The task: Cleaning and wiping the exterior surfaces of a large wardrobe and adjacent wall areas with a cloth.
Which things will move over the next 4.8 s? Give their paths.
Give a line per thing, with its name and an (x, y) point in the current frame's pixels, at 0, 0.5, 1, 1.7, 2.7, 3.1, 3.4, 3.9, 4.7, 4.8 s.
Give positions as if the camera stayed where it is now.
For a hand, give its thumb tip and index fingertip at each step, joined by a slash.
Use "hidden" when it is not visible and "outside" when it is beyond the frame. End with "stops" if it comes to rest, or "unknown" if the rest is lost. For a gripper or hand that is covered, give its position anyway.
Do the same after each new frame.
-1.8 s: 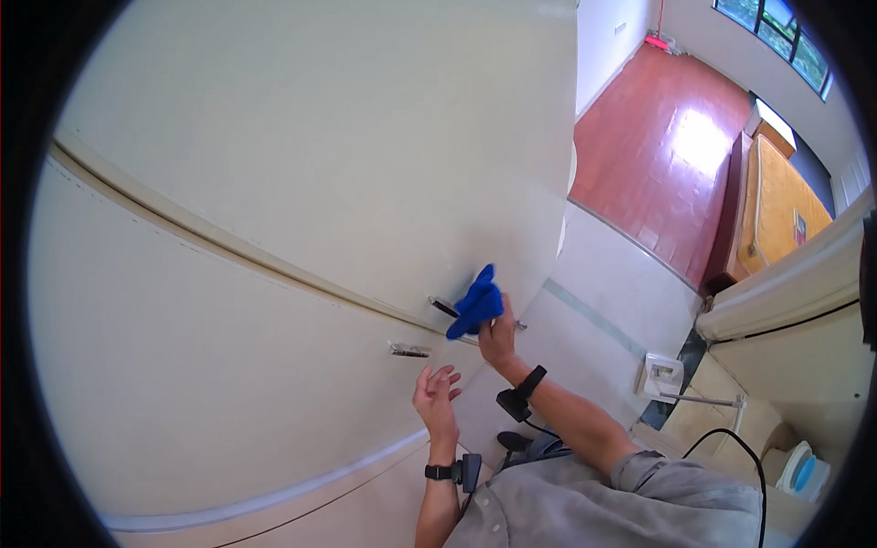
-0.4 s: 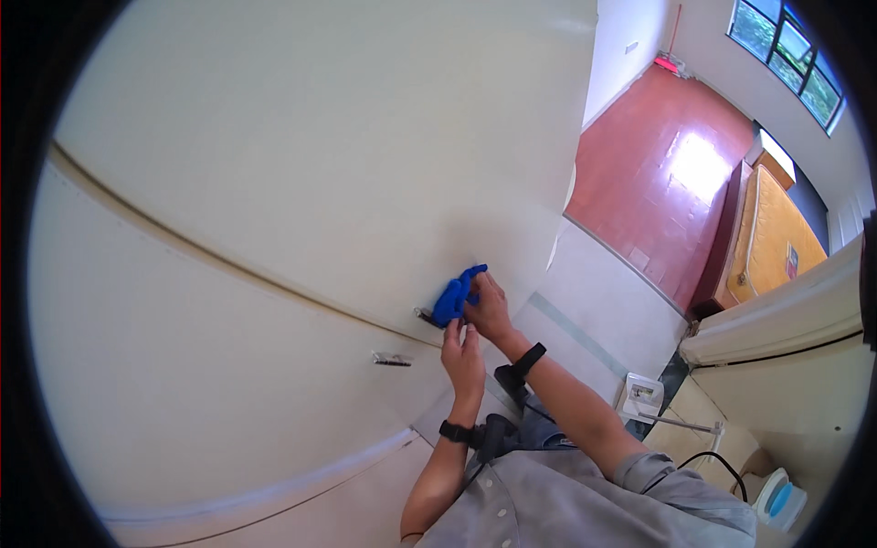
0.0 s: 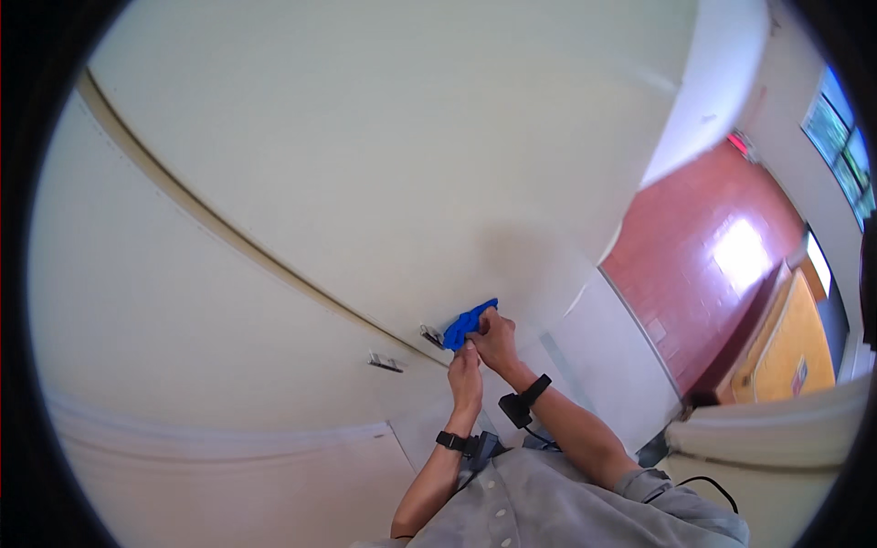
blue cleaning cloth: (466, 323) (449, 289) (452, 285) (471, 326) (463, 319) (454, 296) (466, 325) (455, 312) (516, 240) (514, 284)
left hand: (467, 343)/(478, 347) (438, 307)/(444, 315) (442, 302)/(445, 315) (462, 336)/(465, 345) (457, 325)/(459, 344) (442, 308)/(446, 323) (460, 333)/(464, 349) (446, 321)/(454, 334) (514, 243)/(511, 262) (510, 296)/(510, 303)
right hand: (470, 333)/(482, 326) (452, 299)/(463, 290) (460, 296)/(472, 289) (478, 331)/(486, 331) (470, 319)/(481, 322) (458, 302)/(471, 305) (473, 326)/(480, 329) (465, 314)/(471, 316) (528, 249)/(534, 238) (523, 290)/(528, 283)

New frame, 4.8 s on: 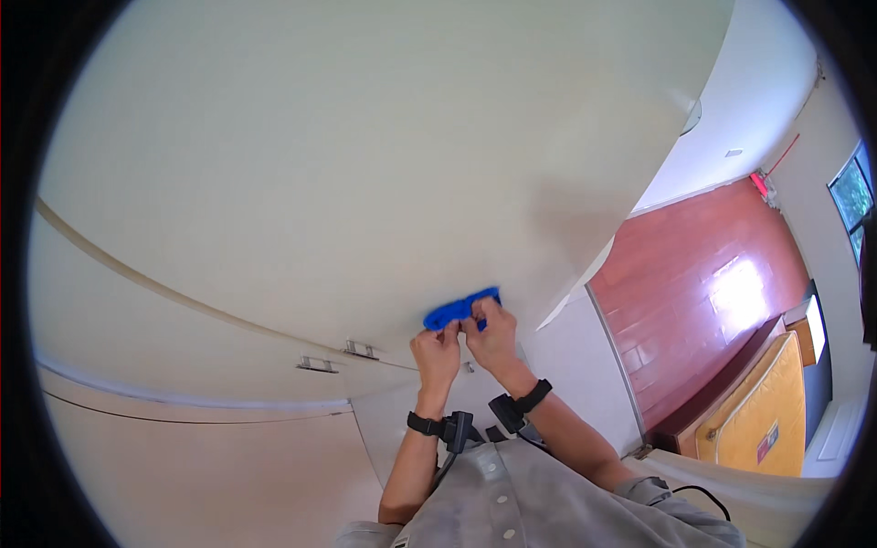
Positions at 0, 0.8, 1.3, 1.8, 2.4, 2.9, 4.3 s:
blue cleaning cloth: (460, 308) (507, 237) (504, 314) (575, 209) (536, 295) (558, 276) (604, 215)
left hand: (454, 320)/(455, 326) (496, 257)/(499, 268) (501, 320)/(501, 325) (576, 225)/(571, 244) (527, 301)/(525, 312) (554, 281)/(542, 294) (586, 228)/(577, 251)
right hand: (468, 317)/(474, 311) (515, 258)/(528, 252) (515, 319)/(519, 316) (588, 234)/(602, 221) (547, 302)/(551, 296) (561, 282)/(568, 279) (599, 232)/(624, 204)

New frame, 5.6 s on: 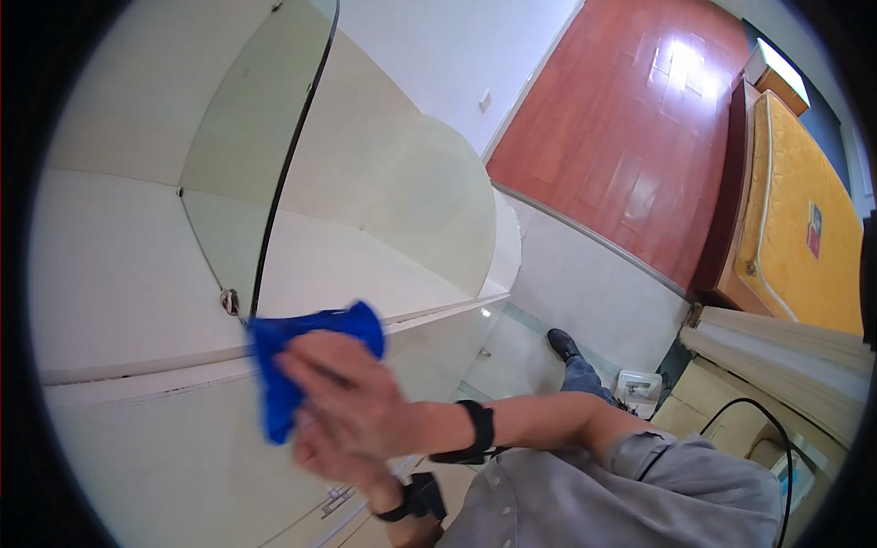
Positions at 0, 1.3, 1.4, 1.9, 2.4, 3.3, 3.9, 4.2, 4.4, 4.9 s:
blue cleaning cloth: (304, 353) (354, 326) (401, 318) (415, 333) (302, 393) (480, 307) (419, 347) (430, 355) (427, 367) (393, 378)
left hand: (308, 418)/(310, 411) (360, 366)/(382, 370) (403, 345)/(417, 360) (401, 365)/(420, 380) (310, 475)/(309, 452) (412, 394)/(405, 393) (416, 386)/(411, 384) (458, 373)/(453, 373) (454, 371)/(434, 374) (422, 380)/(397, 387)
right hand: (315, 409)/(292, 362) (368, 354)/(349, 313) (408, 341)/(397, 307) (408, 363)/(419, 319) (306, 451)/(287, 411) (467, 324)/(479, 304) (412, 360)/(406, 363) (436, 369)/(424, 369) (433, 373)/(423, 375) (407, 382)/(392, 382)

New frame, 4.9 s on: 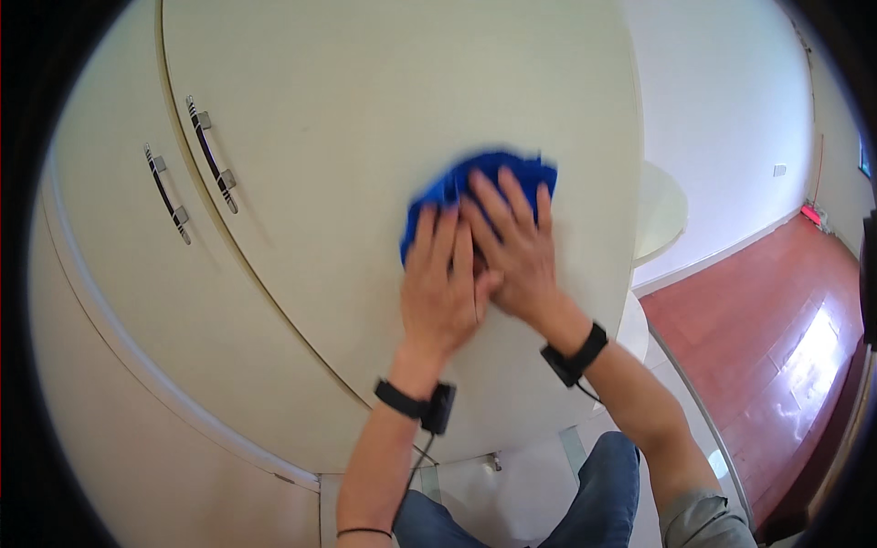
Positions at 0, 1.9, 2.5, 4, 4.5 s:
blue cleaning cloth: (476, 200) (350, 355) (453, 294) (579, 360) (473, 176)
left hand: (493, 273)/(461, 224) (370, 391)/(343, 366) (477, 358)/(454, 322) (582, 403)/(582, 376) (495, 259)/(475, 220)
right hand: (469, 253)/(464, 209) (359, 382)/(340, 356) (458, 333)/(446, 299) (559, 384)/(575, 354) (466, 240)/(456, 187)

